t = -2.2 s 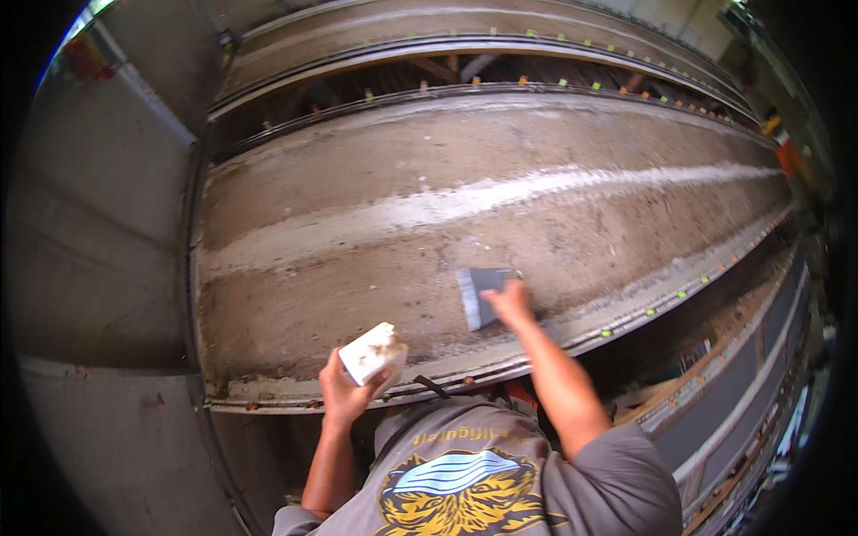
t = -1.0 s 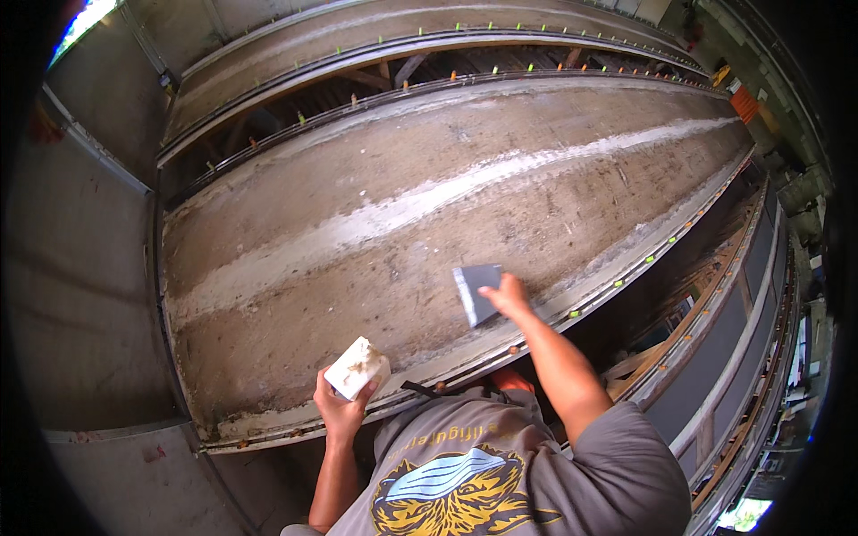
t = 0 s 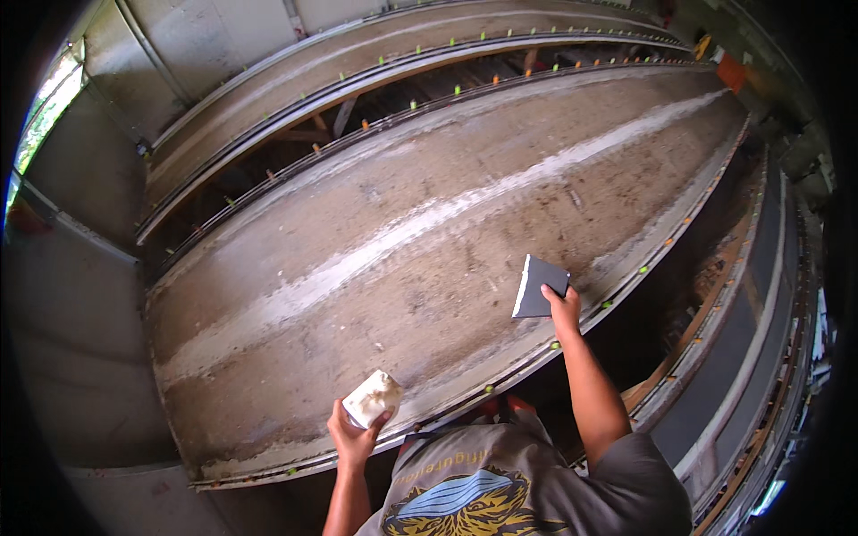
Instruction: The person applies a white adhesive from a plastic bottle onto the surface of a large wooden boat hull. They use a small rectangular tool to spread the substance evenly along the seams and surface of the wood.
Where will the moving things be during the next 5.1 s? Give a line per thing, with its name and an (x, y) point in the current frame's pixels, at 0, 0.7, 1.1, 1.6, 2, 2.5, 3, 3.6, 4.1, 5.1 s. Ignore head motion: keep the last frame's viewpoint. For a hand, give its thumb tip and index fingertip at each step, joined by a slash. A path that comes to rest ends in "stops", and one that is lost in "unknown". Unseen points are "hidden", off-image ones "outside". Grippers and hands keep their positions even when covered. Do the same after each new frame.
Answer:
white plastic glue bottle: (373, 401) (497, 296) (504, 292) (483, 263) (477, 245) (483, 293) (396, 342) (396, 340) (395, 348) (468, 313)
dark gray rectangular spreader: (540, 288) (593, 260) (590, 265) (593, 268) (589, 267) (558, 251) (471, 303) (544, 236) (430, 274) (467, 308)
left hand: (390, 409)/(363, 396) (513, 311)/(490, 286) (518, 305)/(501, 281) (500, 275)/(486, 252) (495, 261)/(476, 236) (499, 304)/(472, 288) (413, 351)/(386, 337) (410, 350)/(386, 336) (414, 361)/(386, 341) (488, 324)/(454, 312)
right hand: (542, 286)/(548, 284) (593, 265)/(601, 266) (591, 269)/(597, 268) (593, 272)/(599, 271) (591, 271)/(597, 271) (563, 265)/(570, 257) (475, 318)/(481, 310) (543, 247)/(550, 238) (433, 282)/(438, 258) (475, 306)/(476, 294)

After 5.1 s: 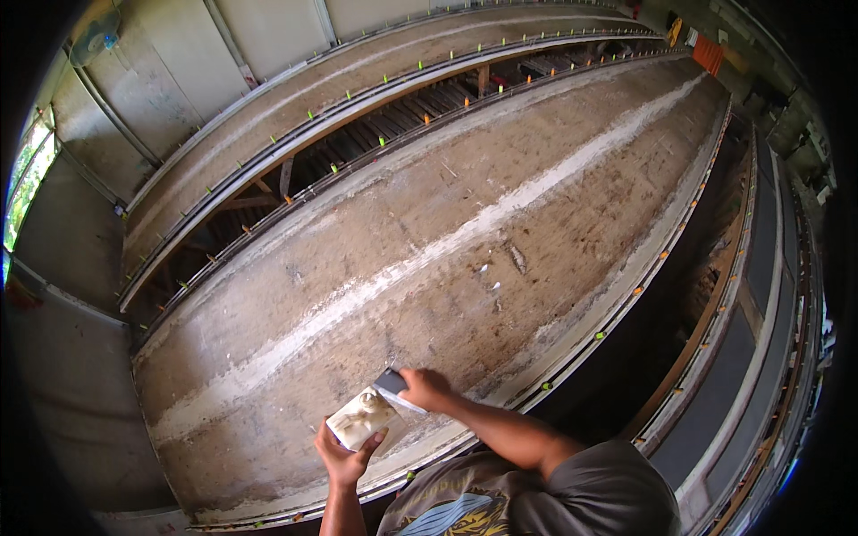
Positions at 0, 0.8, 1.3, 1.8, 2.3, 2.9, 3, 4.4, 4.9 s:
white plastic glue bottle: (363, 421) (391, 410) (409, 400) (406, 386) (399, 392) (393, 401) (390, 401) (486, 345) (411, 389)
dark gray rectangular spreader: (397, 389) (385, 317) (515, 249) (513, 304) (476, 359) (523, 304) (514, 314) (561, 279) (479, 328)
left hand: (383, 432)/(352, 418) (409, 417)/(376, 404) (425, 408)/(394, 395) (422, 395)/(392, 376) (414, 405)/(388, 383) (407, 414)/(382, 392) (407, 414)/(381, 392) (497, 365)/(469, 337) (429, 394)/(398, 382)
right hand: (404, 388)/(407, 372) (399, 327)/(400, 316) (524, 251)/(523, 238) (514, 308)/(521, 297) (479, 373)/(475, 352) (520, 321)/(523, 310) (509, 329)/(511, 318) (562, 298)/(570, 284) (485, 320)/(487, 309)

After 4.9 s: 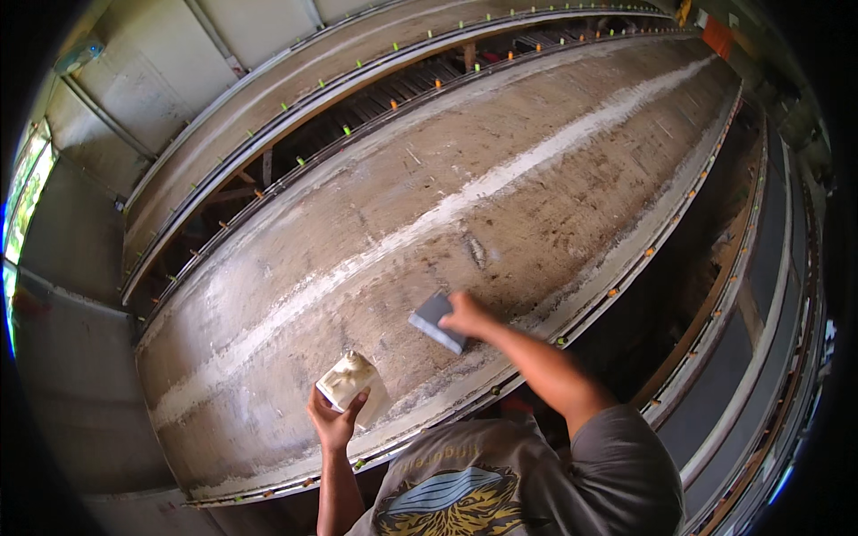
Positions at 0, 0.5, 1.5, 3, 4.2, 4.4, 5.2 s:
white plastic glue bottle: (350, 385) (332, 412) (292, 440) (460, 337) (471, 304) (464, 299) (540, 247)
dark gray rectangular spreader: (440, 322) (404, 278) (432, 311) (548, 271) (511, 259) (547, 251) (601, 251)
left hand: (365, 391)/(340, 377) (344, 418)/(321, 407) (303, 449)/(282, 435) (473, 353)/(445, 327) (486, 321)/(455, 297) (477, 312)/(452, 286) (553, 262)/(541, 234)
right hand: (446, 314)/(449, 302) (403, 291)/(404, 274) (429, 308)/(440, 300) (548, 282)/(560, 273) (516, 272)/(525, 263) (550, 263)/(559, 256) (598, 257)/(608, 260)

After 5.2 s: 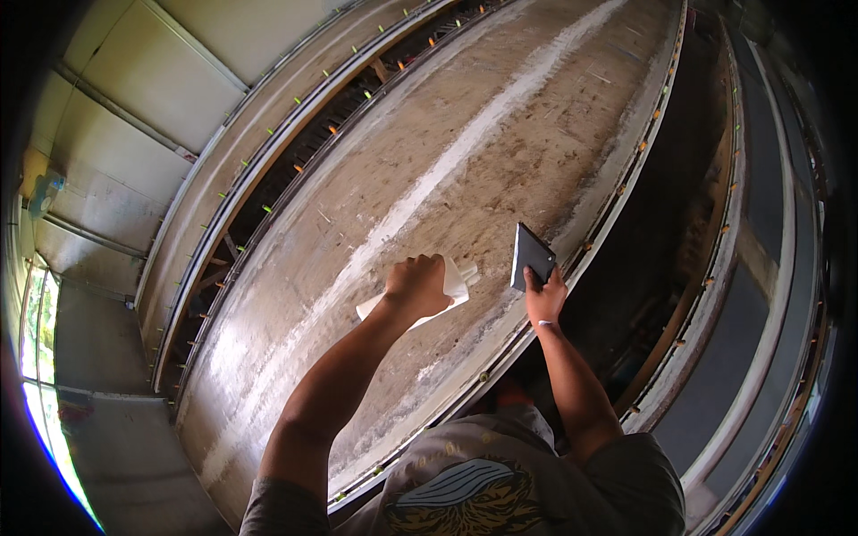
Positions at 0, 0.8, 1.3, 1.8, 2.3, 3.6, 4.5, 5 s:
white plastic glue bottle: (432, 289) (394, 251) (375, 292) (316, 368) (314, 390) (339, 383) (339, 394) (354, 410)
dark gray rectangular spreader: (531, 259) (522, 263) (475, 258) (455, 301) (408, 299) (430, 285) (371, 355) (470, 218)
left hand: (449, 301)/(432, 274) (415, 263)/(398, 237) (387, 295)/(359, 282) (328, 372)/(309, 361) (324, 395)/(308, 388) (353, 388)/(333, 380) (355, 397)/(332, 393) (371, 414)/(347, 408)
right hand: (527, 267)/(544, 265) (518, 274)/(534, 273) (481, 267)/(484, 260) (459, 301)/(467, 288) (419, 312)/(411, 297) (441, 291)/(440, 281) (384, 357)/(383, 348) (471, 218)/(480, 207)

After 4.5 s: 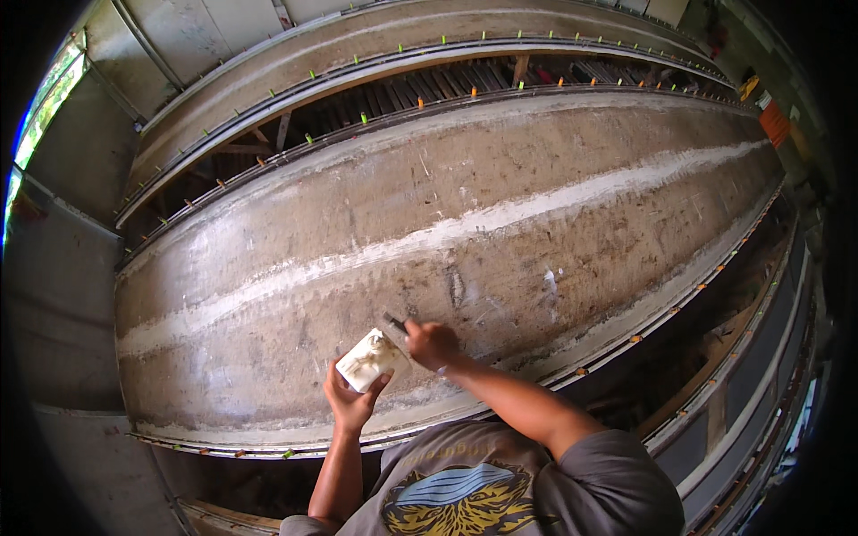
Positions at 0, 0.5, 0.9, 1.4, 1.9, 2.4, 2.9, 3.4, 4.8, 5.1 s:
white plastic glue bottle: (370, 362) (370, 382) (384, 387) (462, 377) (488, 371) (482, 383) (451, 413) (410, 442) (487, 392) (497, 392)
dark gray rectangular spreader: (398, 327) (557, 258) (570, 260) (529, 238) (545, 229) (544, 274) (505, 311) (424, 350) (542, 261) (550, 255)
left hand: (389, 375)/(359, 356) (389, 395)/(360, 376) (402, 398)/(370, 380) (471, 385)/(434, 371) (495, 379)/(463, 369) (492, 391)/(456, 381) (469, 418)/(431, 407) (433, 439)/(390, 444) (500, 390)/(455, 401) (517, 403)/(484, 436)
right hand: (412, 337)/(414, 326) (560, 258)/(571, 253) (572, 258)/(578, 253) (534, 239)/(540, 233) (559, 238)/(554, 230) (557, 286)/(541, 276) (523, 315)/(500, 314) (441, 344)/(425, 356) (550, 269)/(545, 260) (559, 258)/(549, 247)

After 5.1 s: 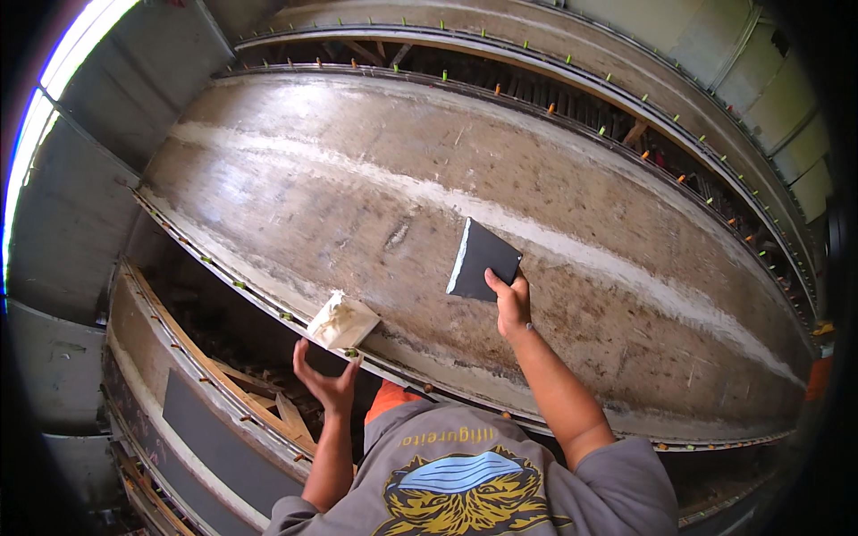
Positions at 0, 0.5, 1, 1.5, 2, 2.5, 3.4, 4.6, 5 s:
dark gray rectangular spreader: (483, 263) (455, 274) (493, 296) (516, 289) (484, 272) (491, 279) (474, 290) (531, 269) (478, 258)
left hand: (355, 355)/(305, 346) (446, 303)/(457, 299) (479, 306)/(477, 309) (504, 290)/(497, 292) (472, 278)/(466, 283) (485, 291)/(480, 290) (348, 375)/(326, 368) (358, 342)/(342, 309) (360, 346)/(342, 317)
right hand: (487, 270)/(490, 258) (463, 299)/(459, 294) (496, 263)/(501, 251) (506, 267)/(488, 265) (507, 300)/(512, 287) (500, 298)/(508, 282) (482, 302)/(481, 289) (525, 263)/(533, 263) (485, 258)/(494, 258)

